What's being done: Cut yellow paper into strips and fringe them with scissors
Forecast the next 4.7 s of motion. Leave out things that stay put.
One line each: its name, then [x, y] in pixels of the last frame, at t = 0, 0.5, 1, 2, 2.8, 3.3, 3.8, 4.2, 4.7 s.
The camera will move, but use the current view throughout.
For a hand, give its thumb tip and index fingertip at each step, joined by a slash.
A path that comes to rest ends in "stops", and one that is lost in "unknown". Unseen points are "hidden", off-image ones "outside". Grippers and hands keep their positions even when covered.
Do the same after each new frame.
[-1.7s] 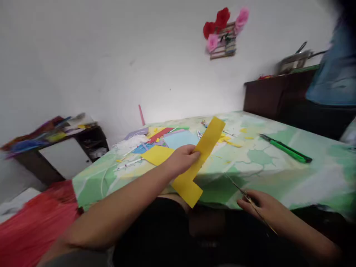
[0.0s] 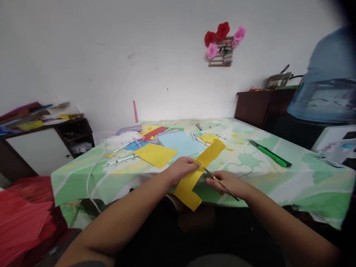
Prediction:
gold-handled scissors: [214, 179] [212, 174] [215, 172] [213, 160] [270, 195] [267, 182] [263, 166] [235, 140] [220, 134]
L-shaped yellow paper: [189, 184] [185, 181] [191, 176] [188, 169] [172, 167] stops
small yellow paper rectangle: hidden hidden hidden [212, 150] hidden hidden [211, 127] [207, 135] [199, 130]
left hand: [201, 168]/[201, 169] [200, 163]/[201, 164] [204, 163]/[203, 164] [200, 152]/[198, 152] [223, 156]/[213, 152] [205, 152]/[206, 151] [211, 131]/[210, 127] [215, 138]/[212, 134] [207, 141]/[208, 139]
right hand: [205, 180]/[215, 188] [203, 175]/[212, 184] [206, 173]/[215, 181] [208, 164]/[219, 169] [259, 194]/[258, 202] unknown

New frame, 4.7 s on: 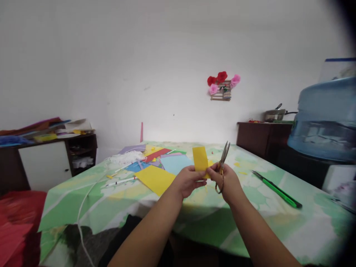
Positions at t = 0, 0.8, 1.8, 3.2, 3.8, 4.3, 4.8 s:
gold-handled scissors: [221, 166] [210, 189] [211, 193] [214, 190] [214, 193] [213, 192] [215, 195]
small yellow paper rectangle: [201, 159] [193, 165] [197, 166] [204, 167] [203, 170] [203, 171] [205, 173]
left hand: [208, 172]/[209, 170] [203, 175]/[199, 172] [207, 178]/[202, 174] [211, 182]/[208, 178] [208, 174]/[207, 175] [209, 174]/[207, 176] [211, 176]/[209, 179]
right hand: [208, 168]/[212, 171] [203, 189]/[211, 200] [201, 194]/[212, 205] [205, 191]/[211, 202] [205, 194]/[212, 204] stops

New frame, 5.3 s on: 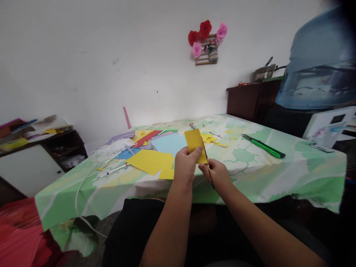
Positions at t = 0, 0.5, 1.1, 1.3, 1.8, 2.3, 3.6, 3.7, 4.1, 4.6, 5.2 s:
gold-handled scissors: [208, 164] [212, 159] [227, 165] [218, 185] [233, 187] [215, 200] [199, 138] [198, 140] stops
small yellow paper rectangle: [196, 145] [192, 144] [208, 179] [202, 196] [204, 191] [192, 200] [189, 143] [187, 145] [185, 143] [185, 139] [189, 139]
left hand: [201, 146]/[200, 149] [196, 144]/[196, 147] [211, 171]/[209, 173] [208, 177]/[207, 177] [221, 182]/[214, 180] [198, 187]/[198, 190] [192, 137]/[193, 138] [191, 139]/[192, 140] [188, 138]/[189, 141] [190, 137]/[189, 139] [192, 139]/[194, 141]
right hand: [199, 165]/[206, 172] [206, 161]/[209, 170] [211, 172]/[214, 173] [204, 189]/[209, 190] [222, 193]/[226, 197] [207, 205]/[219, 208] [196, 143]/[205, 145] [195, 145]/[203, 146] [198, 147]/[206, 147] stops

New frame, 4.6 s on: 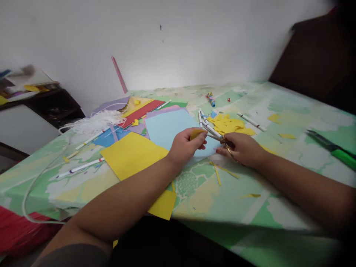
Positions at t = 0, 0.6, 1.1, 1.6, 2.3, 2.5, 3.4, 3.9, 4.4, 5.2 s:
gold-handled scissors: [222, 140] [224, 140] [225, 144] [223, 149] [223, 149] [224, 148] stops
small yellow paper rectangle: [197, 135] [205, 136] [203, 146] [201, 142] [203, 146] [204, 146] [209, 147] [206, 148] [204, 149] [202, 142]
left hand: [207, 134]/[206, 135] [210, 136]/[214, 142] [212, 139]/[211, 144] [212, 144]/[212, 148] [208, 150]/[214, 152] [212, 148]/[216, 150] [212, 142]/[213, 151] [214, 140]/[212, 146] [212, 139]/[211, 146] [209, 142]/[208, 144]
right hand: [215, 150]/[228, 149] [218, 149]/[229, 149] [218, 152]/[231, 153] [217, 158]/[227, 158] [217, 159]/[229, 159] [218, 158]/[233, 158] [218, 159]/[234, 158] [219, 157]/[235, 158] [219, 157]/[236, 157] [220, 160]/[232, 159]

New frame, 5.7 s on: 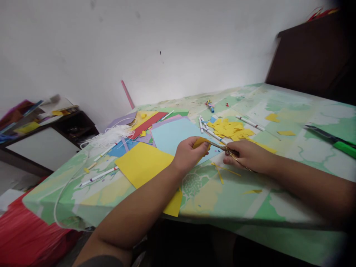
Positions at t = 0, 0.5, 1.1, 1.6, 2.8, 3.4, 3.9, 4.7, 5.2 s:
small yellow paper rectangle: [201, 143] [202, 144] [203, 146] [203, 152] [201, 151] [203, 152] [204, 153] [205, 153] [200, 150]
left hand: [210, 143]/[208, 145] [212, 145]/[212, 149] [212, 145]/[210, 151] [210, 143]/[209, 151] [209, 143]/[207, 149] [209, 146]/[209, 152] [210, 145]/[208, 151] [210, 145]/[209, 151] [206, 140]/[204, 145]

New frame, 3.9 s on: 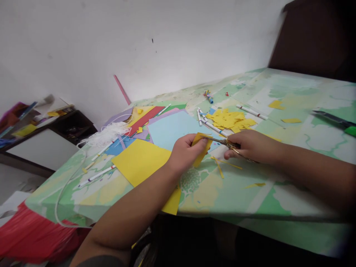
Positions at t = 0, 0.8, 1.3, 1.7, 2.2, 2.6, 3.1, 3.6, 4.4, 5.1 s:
left hand: [208, 139]/[207, 145] [209, 139]/[207, 145] [203, 133]/[202, 139] [208, 137]/[207, 143] [208, 138]/[208, 145] stops

